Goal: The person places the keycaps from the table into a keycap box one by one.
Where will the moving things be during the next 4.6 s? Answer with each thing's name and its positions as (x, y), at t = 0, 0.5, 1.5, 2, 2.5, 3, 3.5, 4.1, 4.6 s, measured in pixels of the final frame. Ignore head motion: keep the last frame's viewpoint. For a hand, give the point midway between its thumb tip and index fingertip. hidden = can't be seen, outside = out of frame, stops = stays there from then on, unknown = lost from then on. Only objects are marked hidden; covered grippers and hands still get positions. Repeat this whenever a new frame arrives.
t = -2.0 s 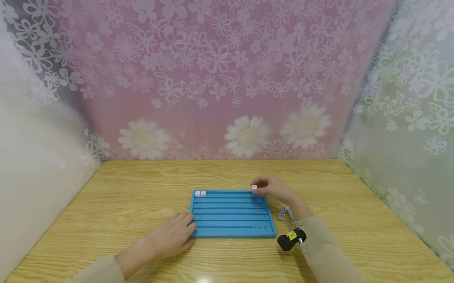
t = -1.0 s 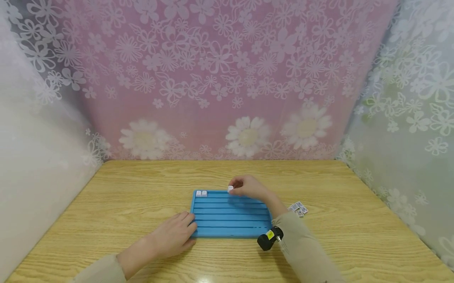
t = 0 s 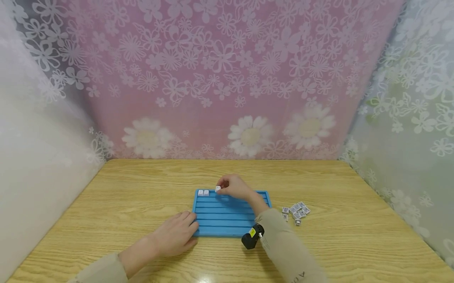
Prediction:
right hand: (221, 190) (218, 190) (216, 193) (216, 193) (218, 190) (227, 186) (247, 184) (274, 189) (288, 196)

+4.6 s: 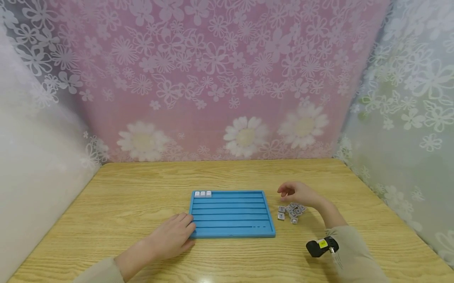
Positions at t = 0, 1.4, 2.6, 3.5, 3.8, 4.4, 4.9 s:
white keycap: (282, 209) (282, 208) (278, 198) (268, 187) (264, 185) (254, 187) (243, 188)
right hand: (283, 195) (282, 209) (280, 198) (270, 188) (266, 186) (256, 188) (245, 188)

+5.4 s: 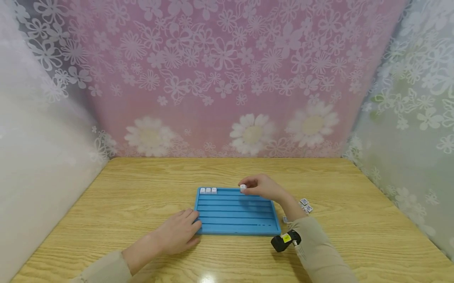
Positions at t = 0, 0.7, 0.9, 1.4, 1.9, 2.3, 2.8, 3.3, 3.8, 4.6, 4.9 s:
white keycap: (243, 187) (236, 187) (233, 188) (231, 188) (226, 187) (226, 184) (223, 187) (220, 190) stops
right hand: (244, 188) (236, 188) (235, 189) (232, 189) (229, 188) (229, 185) (226, 187) (223, 190) (224, 191) (224, 191) (227, 189)

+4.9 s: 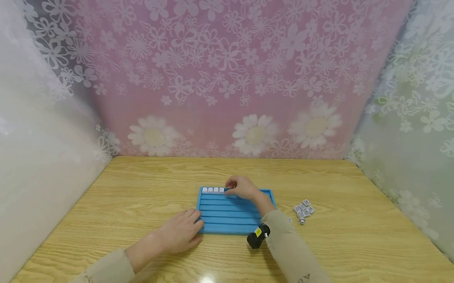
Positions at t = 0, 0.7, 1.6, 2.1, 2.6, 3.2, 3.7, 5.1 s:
white keycap: (306, 203) (306, 203) (306, 203) (306, 203) (307, 202) (308, 199) (306, 195) (284, 191)
right hand: (230, 189) (263, 184) (307, 192) (308, 200) (307, 202) (309, 199) (307, 194) (286, 191)

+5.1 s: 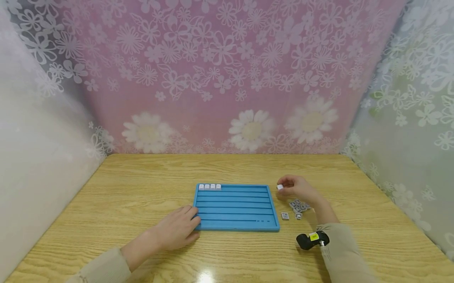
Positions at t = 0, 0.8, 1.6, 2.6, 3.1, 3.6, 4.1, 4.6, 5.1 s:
white keycap: (280, 187) (266, 187) (257, 185) (236, 186) (231, 185) (227, 184) (224, 185) stops
right hand: (282, 187) (268, 187) (257, 186) (239, 186) (234, 185) (231, 184) (228, 186) stops

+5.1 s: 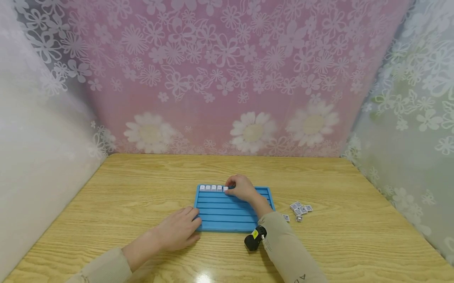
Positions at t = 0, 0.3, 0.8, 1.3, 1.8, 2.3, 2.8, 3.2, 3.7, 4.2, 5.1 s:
white keycap: (298, 204) (298, 204) (298, 204) (298, 204) (298, 204) (298, 204) (298, 204) (298, 204) (298, 204) (298, 204) (293, 197)
right hand: (230, 189) (230, 189) (230, 189) (239, 184) (263, 182) (289, 186) (303, 195) (302, 202) (298, 203) (299, 205) (295, 196)

